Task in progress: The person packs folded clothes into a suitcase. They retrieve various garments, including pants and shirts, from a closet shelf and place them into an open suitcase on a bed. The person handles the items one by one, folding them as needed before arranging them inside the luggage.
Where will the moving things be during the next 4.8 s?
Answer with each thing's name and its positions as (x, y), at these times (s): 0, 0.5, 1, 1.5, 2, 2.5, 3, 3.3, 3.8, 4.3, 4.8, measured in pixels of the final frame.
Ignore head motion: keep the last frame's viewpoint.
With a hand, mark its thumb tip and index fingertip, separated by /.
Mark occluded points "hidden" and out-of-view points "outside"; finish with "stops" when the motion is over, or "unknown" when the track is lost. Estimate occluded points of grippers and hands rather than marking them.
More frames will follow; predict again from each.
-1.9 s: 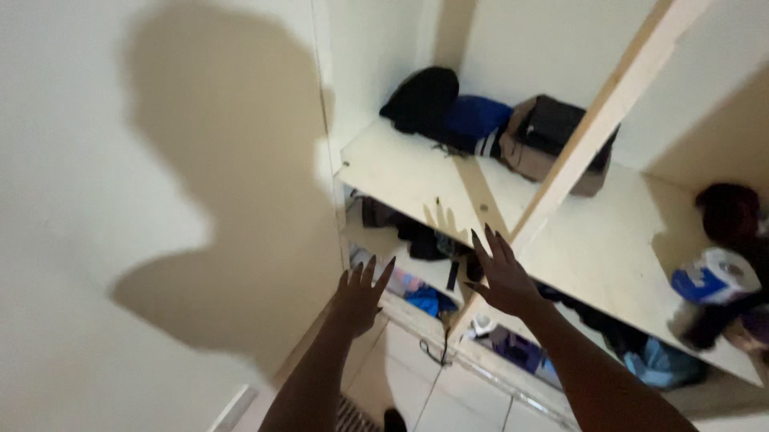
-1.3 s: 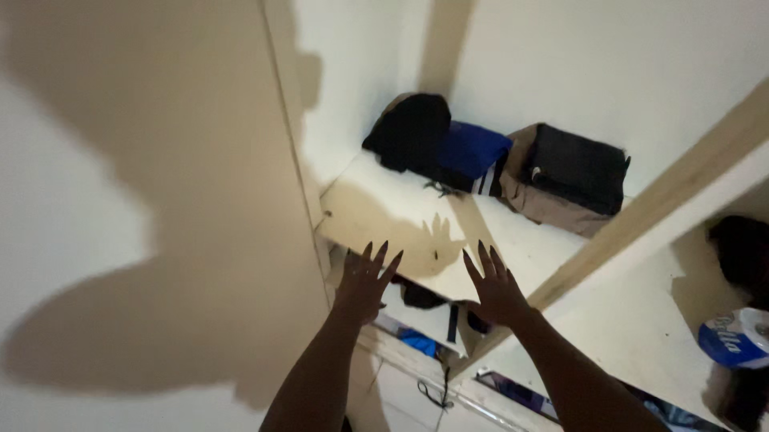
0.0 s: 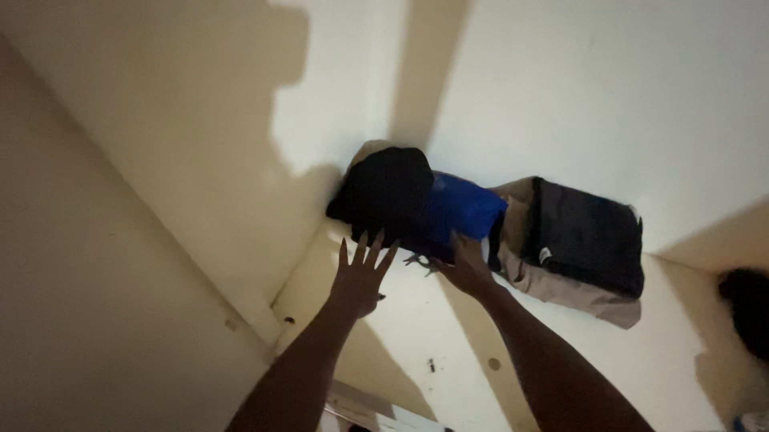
folded black garment: (384, 190) (386, 190) (384, 187) (382, 195) (401, 208) (413, 273) (412, 334) (409, 340) (415, 378) outside outside
left hand: (386, 300)/(396, 243) (392, 264)/(384, 208) (388, 244)/(372, 198) (353, 197)/(345, 229) (371, 220)/(377, 222) (368, 262)/(385, 267) (363, 306)/(380, 314) (357, 322)/(378, 323) (361, 385)/(377, 373) outside outside
right hand: (434, 264)/(455, 232) (407, 207)/(423, 202) (401, 203)/(402, 203) (422, 213)/(423, 189) (508, 215)/(463, 217) (498, 262)/(471, 264) (494, 324)/(481, 311) (490, 321)/(473, 317) (493, 336)/(472, 331) (387, 409)/(369, 411) outside

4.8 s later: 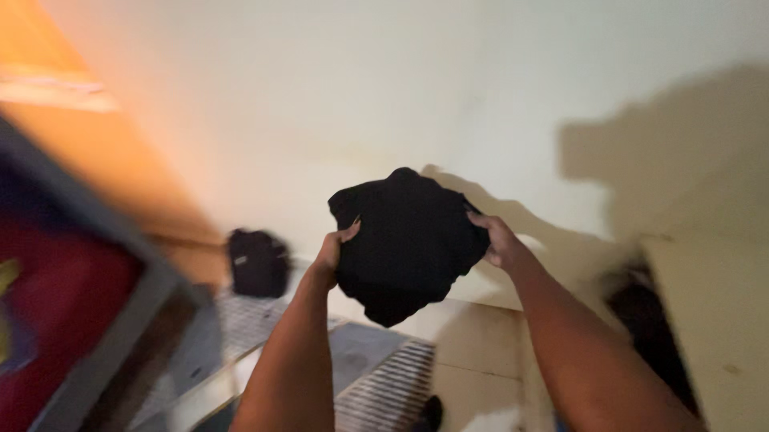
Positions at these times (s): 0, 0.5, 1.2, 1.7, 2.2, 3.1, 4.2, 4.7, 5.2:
folded black garment: (405, 244) (182, 295) outside outside outside outside outside outside outside
left hand: (356, 222)/(369, 235) (52, 331)/(102, 318) outside outside outside outside outside outside outside
right hand: (471, 211)/(457, 214) (216, 234)/(209, 242) outside outside outside outside outside outside outside

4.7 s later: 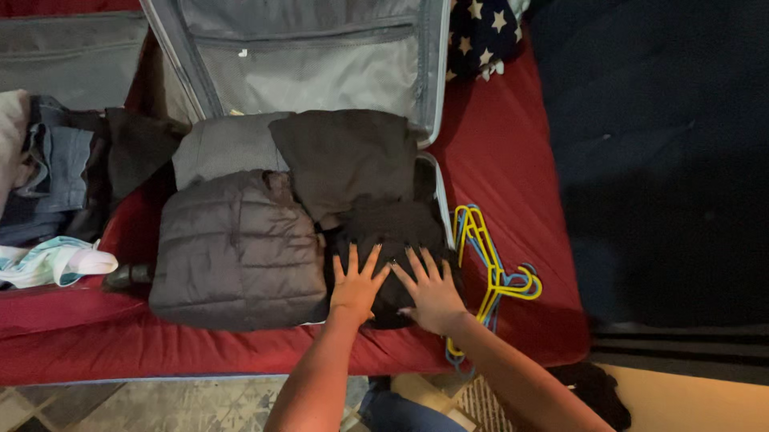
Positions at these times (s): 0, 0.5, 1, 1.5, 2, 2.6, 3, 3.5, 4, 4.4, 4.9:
folded black garment: (389, 262) (391, 260) (398, 248) (398, 248) (398, 248) (398, 248) hidden hidden hidden hidden hidden
left hand: (369, 318)/(390, 264) (368, 317)/(382, 266) (313, 307)/(324, 251) (302, 336)/(320, 281) (406, 403)/(455, 368) outside outside outside outside outside unknown
right hand: (403, 312)/(396, 262) (401, 304)/(399, 256) (378, 288)/(387, 232) (391, 344)/(412, 286) outside/(533, 416) outside outside outside unknown

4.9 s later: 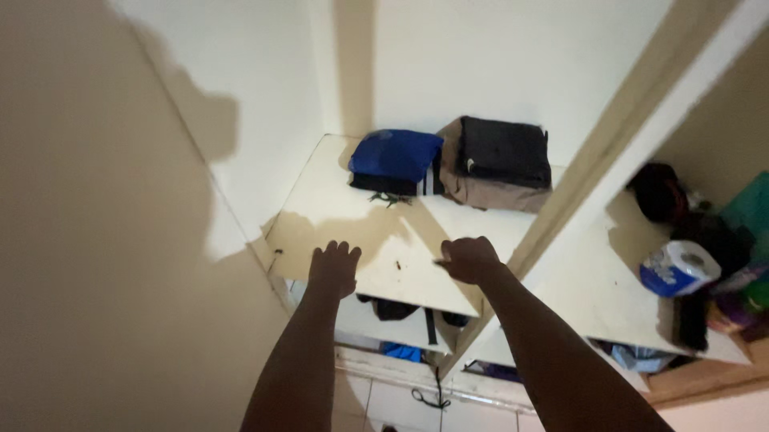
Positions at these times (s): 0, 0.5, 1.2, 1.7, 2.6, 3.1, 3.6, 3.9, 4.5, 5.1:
folded blue printed shirt: (395, 155) (395, 155) (395, 155) (400, 156) (397, 149) (399, 156) (394, 150) (403, 147) (423, 201) (444, 258)
left hand: (349, 276)/(355, 256) (357, 246)/(366, 200) (357, 190)/(368, 150) (363, 177)/(375, 143) (359, 178)/(362, 139) (380, 175)/(369, 139) (377, 182)/(369, 137) (376, 193)/(365, 144) (394, 175)/(396, 191) (404, 247)/(411, 267)
right hand: (434, 266)/(449, 256) (433, 244)/(441, 203) (433, 180)/(445, 151) (425, 161)/(446, 151) (411, 147)/(416, 154) (418, 161)/(424, 161) (416, 145)/(418, 146) (426, 138)/(431, 133) (460, 172)/(457, 170) (526, 247)/(477, 240)

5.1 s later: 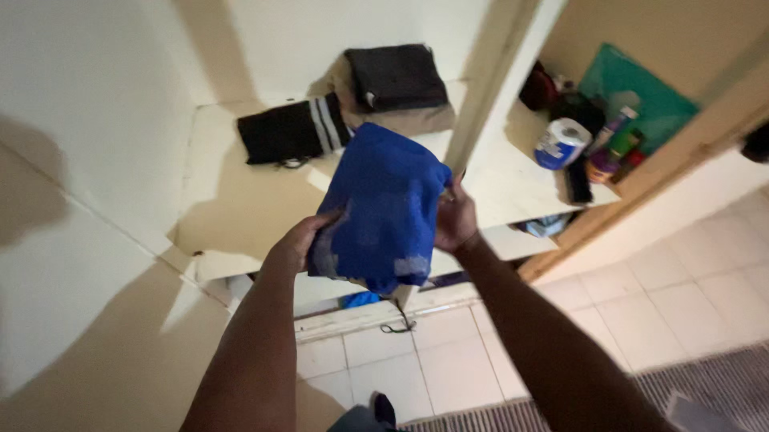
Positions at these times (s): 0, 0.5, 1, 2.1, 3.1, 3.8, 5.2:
folded blue printed shirt: (382, 206) (439, 281) (598, 371) outside outside hidden hidden
left hand: (340, 209)/(352, 226) (397, 266)/(404, 271) (563, 349)/(560, 333) outside outside unknown
right hand: (456, 171)/(410, 178) (504, 266)/(463, 258) (663, 411)/(636, 387) outside outside unknown

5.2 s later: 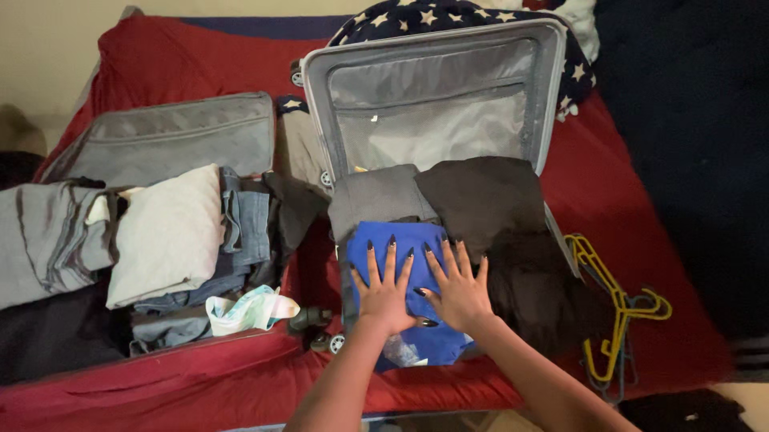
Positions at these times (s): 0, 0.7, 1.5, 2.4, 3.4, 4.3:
folded blue printed shirt: (406, 288) (419, 280) (419, 280) (419, 280) hidden hidden
left hand: (423, 326)/(409, 255) (429, 259)/(431, 214) (495, 282)/(509, 237) outside unknown
right hand: (424, 293)/(431, 252) (483, 273)/(500, 234) (577, 340)/(613, 306) outside unknown

